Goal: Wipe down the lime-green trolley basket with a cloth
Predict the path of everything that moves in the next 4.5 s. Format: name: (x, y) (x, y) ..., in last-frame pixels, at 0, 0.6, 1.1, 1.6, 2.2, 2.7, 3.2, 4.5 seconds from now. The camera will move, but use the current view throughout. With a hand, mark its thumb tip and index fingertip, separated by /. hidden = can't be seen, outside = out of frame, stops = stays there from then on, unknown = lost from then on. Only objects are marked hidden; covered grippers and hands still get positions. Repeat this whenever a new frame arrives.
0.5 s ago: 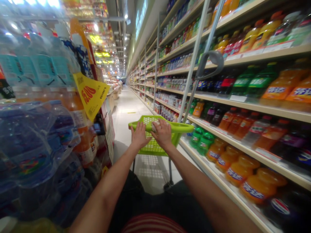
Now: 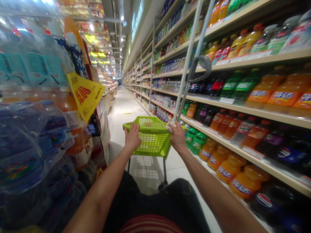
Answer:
small whitish cloth: (171, 127) (181, 125) (173, 127) (171, 125) (168, 124) (162, 124) (152, 125) (150, 124)
left hand: (140, 138)/(139, 125) (139, 138)/(138, 125) (139, 138)/(138, 125) (147, 137)/(147, 124) (146, 138)/(147, 124) (146, 138)/(147, 124) (145, 138)/(144, 125) (136, 135)/(136, 125)
right hand: (171, 130)/(168, 125) (185, 131)/(180, 123) (174, 131)/(171, 124) (171, 129)/(169, 124) (167, 128)/(165, 124) (161, 130)/(160, 123) (153, 130)/(150, 123) (155, 128)/(151, 123)

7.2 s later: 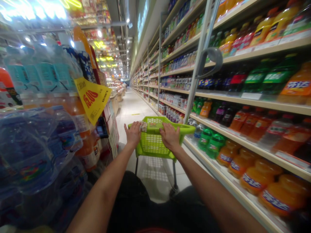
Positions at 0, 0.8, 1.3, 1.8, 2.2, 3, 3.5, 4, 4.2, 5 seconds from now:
lime-green shopping trolley: (156, 138) (157, 138) (157, 138) (157, 138) (158, 139) (159, 139) (158, 139) (155, 136) (154, 134) (157, 131)
small whitish cloth: (143, 127) (139, 124) (139, 126) (143, 127) (149, 128) (162, 127) (155, 127) (152, 128) (154, 126) (169, 124)
left hand: (141, 129)/(142, 124) (137, 128)/(139, 122) (135, 130)/(139, 124) (140, 131)/(143, 125) (145, 131)/(149, 125) (160, 132)/(161, 123) (157, 134)/(152, 122) (152, 137)/(150, 123) (151, 136)/(150, 123) (151, 132)/(151, 122)
right hand: (161, 128)/(162, 123) (163, 129)/(162, 124) (163, 130)/(163, 125) (163, 130)/(163, 125) (163, 130)/(163, 125) (164, 129)/(164, 124) (157, 131)/(156, 124) (152, 133)/(152, 124) (156, 131)/(155, 124) (170, 128)/(167, 123)

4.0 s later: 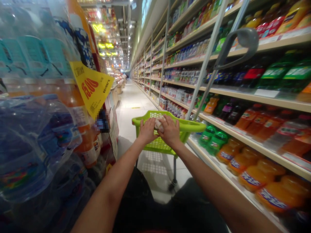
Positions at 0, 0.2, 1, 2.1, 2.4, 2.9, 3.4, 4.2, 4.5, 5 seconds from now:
small whitish cloth: (159, 124) (161, 122) (178, 120) (157, 123) (157, 125) (158, 125) (166, 122) (161, 124) (175, 127) (184, 126)
left hand: (157, 133)/(156, 119) (156, 132)/(156, 118) (157, 128)/(157, 117) (152, 128)/(154, 118) (152, 128)/(154, 119) (153, 129)/(154, 119) (161, 125)/(163, 114) (159, 131)/(156, 121) (157, 131)/(155, 122) (154, 131)/(152, 121)
right hand: (159, 129)/(159, 120) (163, 127)/(162, 119) (178, 125)/(176, 118) unknown

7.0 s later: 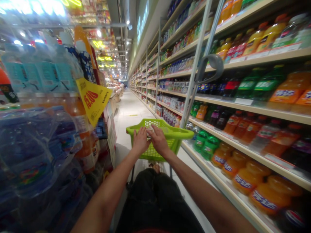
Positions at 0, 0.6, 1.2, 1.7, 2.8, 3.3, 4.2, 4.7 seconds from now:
small whitish cloth: (150, 130) (154, 130) (153, 130) (154, 131) (164, 129) (181, 128) (152, 128) (148, 131)
left hand: (149, 139)/(147, 129) (145, 141)/(144, 129) (144, 141)/(144, 129) (144, 141)/(143, 129) (146, 141)/(144, 128) (147, 141)/(146, 128) (145, 141)/(144, 128) (141, 141)/(140, 129)
right hand: (154, 136)/(148, 131) (156, 135)/(150, 132) (155, 136)/(150, 132) (152, 133)/(151, 126) (163, 134)/(158, 130) (177, 134)/(173, 129) (156, 134)/(151, 131) (149, 137)/(144, 136)

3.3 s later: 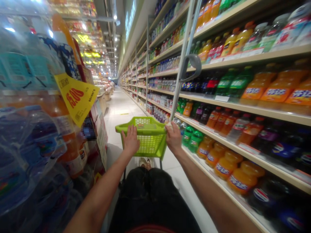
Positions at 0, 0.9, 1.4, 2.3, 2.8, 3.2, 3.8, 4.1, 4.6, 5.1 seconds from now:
small whitish cloth: (169, 125) (142, 126) (138, 130) (142, 126) (150, 124) (141, 124) (156, 124) (149, 125) (159, 126) (157, 126)
left hand: (138, 139)/(136, 126) (135, 140)/(133, 127) (131, 139)/(129, 127) (128, 139)/(126, 128) (129, 139)/(126, 128) (128, 139)/(127, 128) (134, 138)/(135, 127) (142, 138)/(142, 125) (144, 138)/(142, 127) (133, 139)/(129, 127)
right hand: (166, 131)/(161, 126) (146, 132)/(140, 129) (139, 136)/(134, 134) (143, 132)/(138, 129) (148, 128)/(146, 123) (145, 131)/(140, 127) (155, 129)/(152, 124) (152, 130)/(147, 125) (160, 130)/(155, 126) (156, 129)/(153, 124)

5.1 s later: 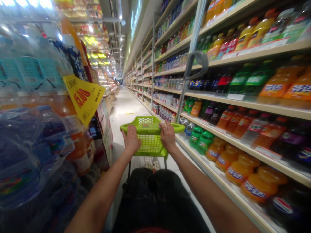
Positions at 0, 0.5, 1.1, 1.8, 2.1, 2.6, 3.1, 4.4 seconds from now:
lime-green shopping trolley: (150, 137) (151, 135) (153, 128) (154, 123) stops
small whitish cloth: (163, 126) (160, 122) (154, 121) (151, 117) (142, 122) (147, 119) (149, 120) (143, 119)
left hand: (138, 139)/(134, 126) (138, 137)/(134, 125) (142, 133)/(139, 122) (141, 131)/(138, 120) (140, 127)/(139, 119) (150, 124)/(149, 118) (147, 124)/(149, 120) (142, 120)/(144, 117)
right hand: (162, 129)/(159, 124) (160, 126)/(156, 122) (155, 124)/(150, 121) (151, 123)/(147, 120) (141, 125)/(140, 118) (155, 126)/(155, 119) (158, 127)/(156, 120) (162, 126)/(160, 119)

